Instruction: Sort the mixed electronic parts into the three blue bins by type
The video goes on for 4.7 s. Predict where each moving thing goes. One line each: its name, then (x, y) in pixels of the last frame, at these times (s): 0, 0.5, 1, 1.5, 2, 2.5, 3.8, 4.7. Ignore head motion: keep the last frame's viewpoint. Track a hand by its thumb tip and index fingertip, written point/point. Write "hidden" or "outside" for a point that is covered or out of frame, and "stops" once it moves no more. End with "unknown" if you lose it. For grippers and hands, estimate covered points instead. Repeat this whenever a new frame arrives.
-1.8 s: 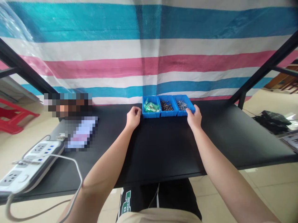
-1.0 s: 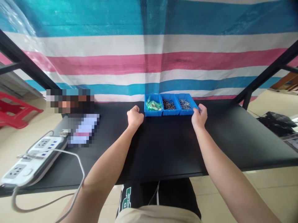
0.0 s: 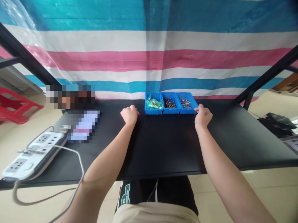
blue plastic bin: (154, 104) (154, 104) (154, 104) (154, 103) (146, 107) (150, 108) (156, 114) (149, 106)
blue plastic bin: (171, 103) (171, 103) (171, 103) (171, 103) (174, 102) (177, 102) stops
blue plastic bin: (188, 103) (188, 103) (188, 103) (189, 103) (194, 101) stops
bunch of small green bags: (154, 103) (154, 103) (154, 103) (154, 103) (144, 108) (147, 110) (158, 133) (158, 133)
bunch of small brass parts: (169, 103) (169, 103) (169, 103) (169, 103) (175, 104) (177, 102) stops
bunch of long silver pins: (185, 103) (185, 103) (185, 103) (186, 101) (191, 100) (193, 102) stops
left hand: (132, 107)/(139, 111) (133, 109)/(136, 105) (155, 111)/(154, 105) (148, 108)/(143, 102) (134, 108)/(136, 108) (141, 106)/(141, 102) (154, 126)/(153, 112) (139, 105)/(136, 101)
right hand: (202, 106)/(195, 110) (203, 110)/(196, 108) (190, 107)/(197, 103) (169, 115)/(172, 108) (179, 110)/(181, 108) (177, 111)/(177, 108) (172, 117)/(174, 120) (167, 121)/(165, 120)

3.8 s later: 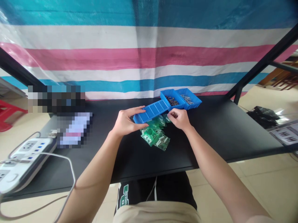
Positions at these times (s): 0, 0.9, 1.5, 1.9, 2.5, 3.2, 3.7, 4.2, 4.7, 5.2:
blue plastic bin: (151, 113) (144, 105) (129, 103) (133, 105) (130, 101) stops
blue plastic bin: (172, 100) (172, 100) (172, 100) (172, 101) (170, 103) (171, 104) (170, 104) stops
bunch of small green bags: (155, 133) (155, 133) (155, 133) (155, 133) (155, 133) (156, 136) (157, 135) (154, 129) (153, 129) (143, 125)
bunch of small brass parts: (172, 101) (172, 101) (172, 101) (172, 102) (170, 103) (171, 105) (170, 105) (169, 106) stops
left hand: (149, 126)/(147, 111) (133, 105)/(129, 101) (119, 103)/(117, 105) (120, 107)/(121, 107) (127, 104)/(124, 101) (170, 136)/(170, 122) (170, 137)/(171, 127) (173, 151)/(173, 132) (174, 157)/(175, 131) (165, 137)/(162, 134)
right hand: (167, 115)/(169, 118) (163, 119)/(160, 118) (171, 111)/(170, 113) (173, 109)/(176, 104) (175, 106)/(181, 104) (176, 108)/(185, 101) (175, 110)/(178, 102) (176, 111)/(182, 101) (175, 111)/(181, 102) (175, 112)/(181, 104)

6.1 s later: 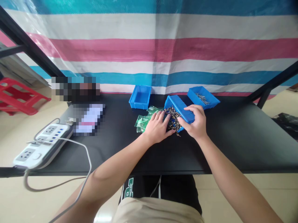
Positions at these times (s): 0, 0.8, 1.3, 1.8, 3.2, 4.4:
blue plastic bin: (179, 111) (179, 112) (176, 112) (171, 115) (191, 107) (175, 96)
bunch of small green bags: (147, 120) (152, 124) stops
bunch of small brass parts: (173, 120) (173, 119) (172, 126) hidden (176, 128) (175, 121)
left hand: (175, 131)/(169, 114) (173, 130)/(169, 117) (173, 130)/(170, 115) (173, 131)/(172, 122) (179, 135)/(176, 120) (179, 131)/(181, 125)
right hand: (180, 117)/(184, 110) (178, 121)/(184, 105) (174, 130)/(177, 110) (173, 131)/(172, 112) (191, 115)/(198, 102) (185, 93)/(187, 91)

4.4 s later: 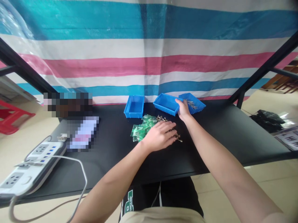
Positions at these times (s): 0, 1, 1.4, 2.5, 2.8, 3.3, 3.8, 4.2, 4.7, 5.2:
blue plastic bin: (135, 107) (127, 106) (129, 108) (137, 104) stops
blue plastic bin: (192, 103) (192, 103) (192, 103) (192, 103) (192, 103) (192, 103) (192, 103) (191, 103) (201, 107) (188, 109)
bunch of small green bags: (143, 128) (143, 128) (143, 128) (143, 128) (143, 128) (143, 128) (143, 128) (143, 128) (149, 134) (149, 134)
bunch of long silver pins: (191, 104) (191, 104) (191, 104) (191, 104) (191, 104) (192, 104) (191, 104) (190, 104) (204, 107) (187, 111)
left hand: (174, 136)/(175, 131) (128, 115)/(129, 111) (124, 116)/(126, 112) (130, 110)/(123, 104) (130, 110)/(122, 104) (152, 119)/(150, 112) (183, 144)/(182, 142) (172, 133)/(171, 130) (160, 124)/(155, 116) (157, 124)/(152, 113)
right hand: (175, 100)/(177, 99) (172, 110)/(172, 110) (176, 108)/(174, 105) (166, 110)/(169, 101) (168, 112)/(172, 101) (203, 108)/(205, 108) (202, 108)/(208, 109) (195, 107)/(201, 109) (211, 109)/(216, 107) unknown

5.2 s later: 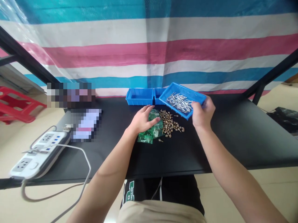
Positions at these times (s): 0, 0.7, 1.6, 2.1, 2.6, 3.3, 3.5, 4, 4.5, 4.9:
blue plastic bin: (193, 103) (162, 106) (177, 99) (212, 98) (205, 102) stops
bunch of small brass parts: (170, 124) (170, 124) (170, 124) (170, 124) (170, 124) (168, 127) (167, 127) (170, 132) (173, 126) (170, 130)
bunch of long silver pins: (193, 105) (160, 112) (160, 122) (165, 119) (161, 120) (161, 118) (162, 118) (161, 120) (162, 116) (158, 121)
left hand: (159, 118)/(154, 107) (159, 128)/(150, 108) (158, 129)/(158, 115) (169, 130)/(166, 116) (155, 126)/(148, 108) (159, 136)/(154, 115) (160, 135)/(157, 116) (163, 134)/(158, 109) (153, 130)/(156, 110) (150, 123)/(152, 110)

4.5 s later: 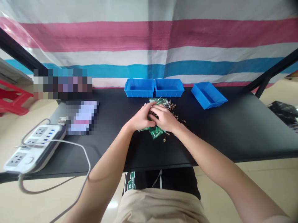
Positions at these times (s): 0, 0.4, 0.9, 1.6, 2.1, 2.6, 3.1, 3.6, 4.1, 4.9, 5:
bunch of small green bags: (156, 125) (154, 123) (153, 122) (153, 122) (151, 123) (149, 121) stops
bunch of long silver pins: (164, 108) (160, 114) (161, 112) (163, 111) (164, 108) (163, 107) (155, 115) stops
left hand: (154, 124)/(157, 102) (151, 116)/(152, 102) (147, 110)/(150, 110) (154, 111)/(154, 103) (157, 111)/(155, 105) (153, 109)/(155, 103) (138, 98)/(142, 98) (141, 101)/(145, 101) (142, 98)/(144, 99) (134, 129)/(130, 125) (134, 127)/(129, 124)
right hand: (149, 115)/(145, 112) (162, 104)/(154, 108) (175, 99)/(167, 100) (175, 107)/(170, 98) (152, 142)/(154, 115) (147, 132)/(154, 110) (164, 99)/(163, 96) (170, 101)/(167, 106) (175, 97)/(167, 101) (175, 100)/(172, 103) (175, 100)/(172, 103)

